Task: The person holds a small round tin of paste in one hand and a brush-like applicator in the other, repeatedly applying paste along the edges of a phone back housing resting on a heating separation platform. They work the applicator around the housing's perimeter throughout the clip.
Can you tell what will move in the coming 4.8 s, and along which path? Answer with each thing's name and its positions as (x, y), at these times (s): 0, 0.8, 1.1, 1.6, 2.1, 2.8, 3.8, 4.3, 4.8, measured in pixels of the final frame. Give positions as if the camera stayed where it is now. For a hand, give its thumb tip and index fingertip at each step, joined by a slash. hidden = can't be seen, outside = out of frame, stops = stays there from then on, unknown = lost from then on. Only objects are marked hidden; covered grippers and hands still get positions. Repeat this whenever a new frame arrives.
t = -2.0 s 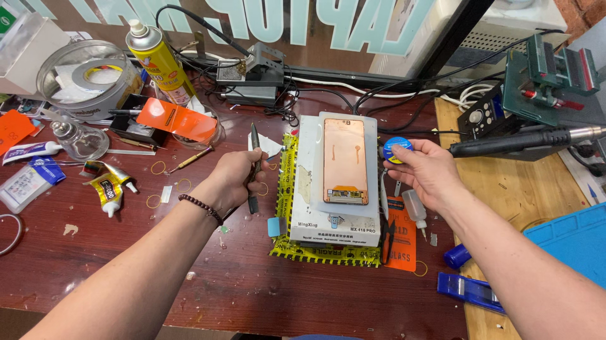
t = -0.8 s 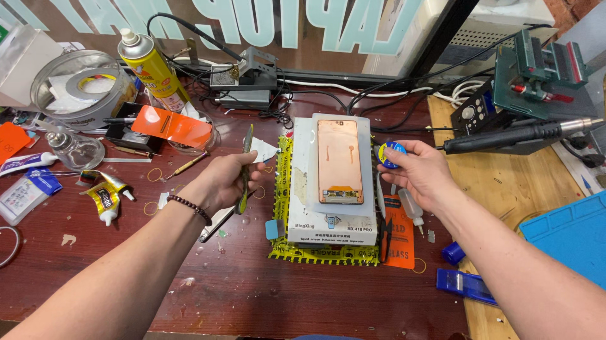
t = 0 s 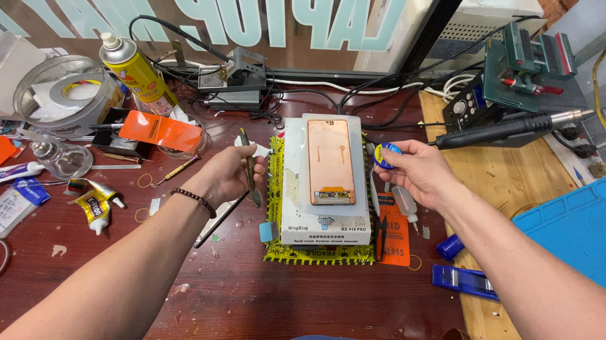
small round blue and yellow paste tin: (387, 156) (400, 168) (402, 174) (408, 178) (412, 178) (409, 172) (398, 163) (394, 160) (390, 158)
slim double-ended metal applicator: (250, 168) (261, 165) (266, 160) (273, 157) (277, 155) (274, 156) (262, 164) (255, 169) (248, 174)
left hand: (253, 146)/(255, 155) (265, 144)/(273, 150) (271, 143)/(277, 151) (276, 142)/(285, 146) (282, 138)/(285, 147) (278, 139)/(283, 149) (266, 148)/(269, 163) (258, 153)/(263, 163) (253, 158)/(254, 167)
right hand: (387, 151)/(385, 149) (400, 164)/(398, 162) (402, 169)/(401, 169) (409, 173)/(407, 173) (412, 173)/(410, 172) (408, 167)/(407, 165) (397, 157)/(396, 156) (394, 154)/(393, 152) (391, 152)/(390, 148)

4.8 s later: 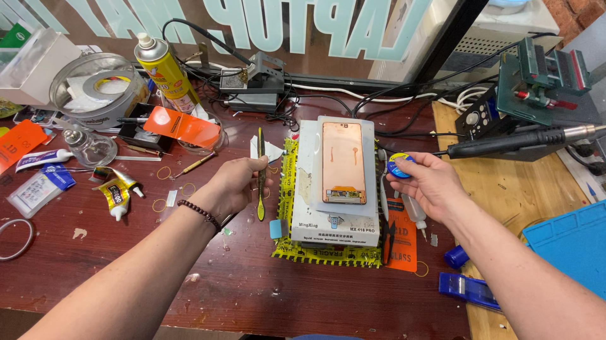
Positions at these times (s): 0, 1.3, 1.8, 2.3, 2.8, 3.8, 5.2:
small round blue and yellow paste tin: (401, 165) (390, 162) (389, 163) (390, 162) (389, 160) (387, 163) (390, 166)
slim double-ended metal applicator: (260, 174) (258, 170) (255, 170) (261, 164) (275, 165) (279, 171) (276, 164)
left hand: (266, 158)/(266, 167) (259, 155)/(265, 163) (257, 150)/(266, 155) (274, 149)/(271, 156) (277, 146)/(285, 155) (281, 157)/(276, 163) (285, 147)/(288, 158)
right hand: (402, 159)/(400, 156) (392, 156)/(391, 153) (390, 156)/(389, 154) (390, 157)/(389, 154) (390, 154)/(389, 152) (388, 158)/(386, 155) (390, 161)/(389, 159)

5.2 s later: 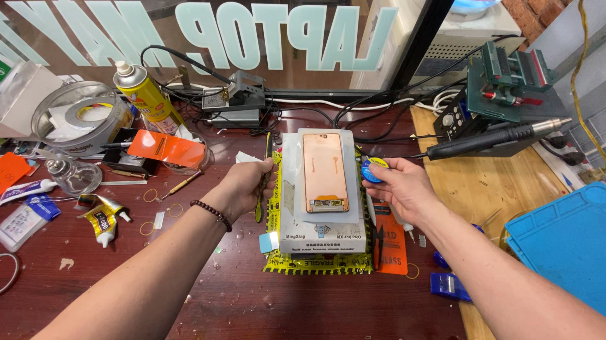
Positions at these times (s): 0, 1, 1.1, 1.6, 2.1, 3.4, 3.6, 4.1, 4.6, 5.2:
slim double-ended metal applicator: (263, 177) (258, 183) (258, 183) (250, 185) (245, 187) (250, 181) (259, 180) (261, 178) (265, 178) (273, 175)
left hand: (272, 159)/(275, 170) (264, 165)/(269, 176) (264, 165)/(268, 176) (257, 167)/(260, 179) (251, 170)/(255, 181) (251, 165)/(260, 169) (260, 163)/(265, 171) (268, 160)/(274, 168) (272, 162)/(278, 168) (281, 160)/(282, 165)
right hand: (374, 166)/(374, 163) (375, 162)/(377, 161) (374, 162)/(374, 161) (373, 161)/(376, 160) (371, 161)/(375, 158) (368, 161)/(375, 157) (371, 163)/(376, 159) (375, 168)/(380, 164) (379, 171)/(384, 167) (383, 176)/(388, 172)

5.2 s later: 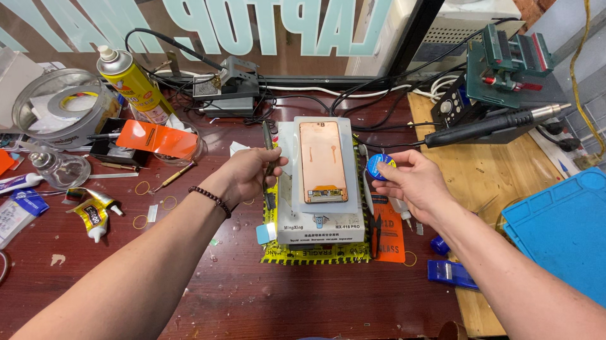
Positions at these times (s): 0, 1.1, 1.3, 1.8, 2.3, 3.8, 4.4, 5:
small round blue and yellow paste tin: (381, 167) (389, 179) (389, 173) (385, 163) (388, 168) (384, 160) (378, 156) (372, 152)
slim double-ended metal applicator: (269, 165) (283, 160) (279, 157) (278, 156) (285, 160) (280, 168) (273, 172) (266, 177)
left hand: (277, 150)/(278, 155) (291, 146)/(294, 153) (288, 143)/(288, 151) (278, 143)/(285, 151) (285, 146)/(288, 149) (279, 151)/(278, 158) (273, 156)/(274, 162) (266, 161)/(268, 167)
right hand: (381, 165)/(385, 160) (389, 178)/(396, 174) (391, 171)/(396, 167) (388, 160)/(392, 157) (391, 167)/(395, 162) (385, 159)/(388, 158) (380, 154)/(384, 152) (374, 152)/(377, 148)

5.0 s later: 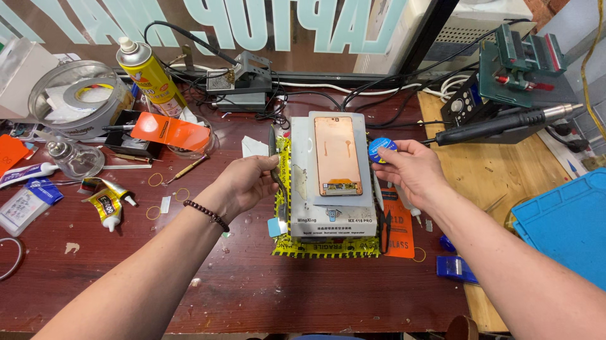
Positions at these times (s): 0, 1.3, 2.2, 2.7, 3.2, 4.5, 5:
small round blue and yellow paste tin: (382, 149) (378, 147) (385, 158) (390, 164) (395, 170) (395, 166) (391, 160)
slim double-ended metal applicator: (276, 172) (268, 172) (275, 167) (284, 164) (290, 158) (290, 163) (285, 168)
left hand: (276, 157)/(278, 162) (268, 150)/(270, 161) (283, 143)/(283, 155) (285, 149)/(288, 154) (295, 146)/(291, 150) (293, 149)/(291, 156) (289, 156)/(289, 163)
right hand: (384, 149)/(386, 146) (377, 146)/(385, 141) (386, 157)/(392, 153) (392, 163)/(398, 159) (397, 170)/(402, 165) (395, 166)/(399, 161) (391, 159)/(393, 158)

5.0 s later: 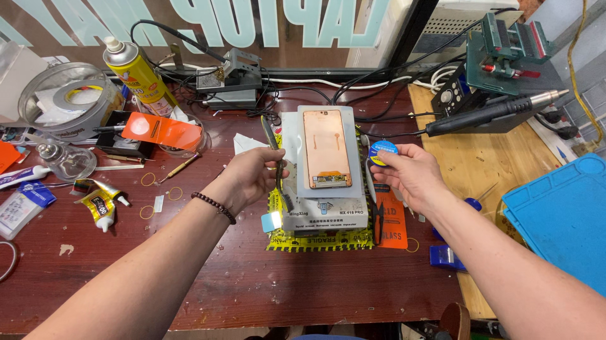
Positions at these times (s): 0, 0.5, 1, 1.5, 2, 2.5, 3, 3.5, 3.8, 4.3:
small round blue and yellow paste tin: (383, 153) (378, 148) (375, 145) (372, 144) stops
slim double-ended metal applicator: (278, 164) (272, 171) (267, 177) (262, 182) (261, 185) (251, 173) (246, 166) (253, 164) (244, 159) (249, 152)
left hand: (281, 152)/(282, 159) (273, 159)/(273, 164) (267, 166)/(266, 170) (264, 170)/(263, 176) (258, 172)/(262, 175) (261, 158)/(258, 162) (250, 150)/(252, 157) (256, 153)/(254, 161) (247, 143)/(251, 150) (256, 136)/(253, 143)
right hand: (383, 152)/(386, 150) (378, 147)/(381, 146) (375, 145)/(377, 144) (369, 144)/(374, 141) stops

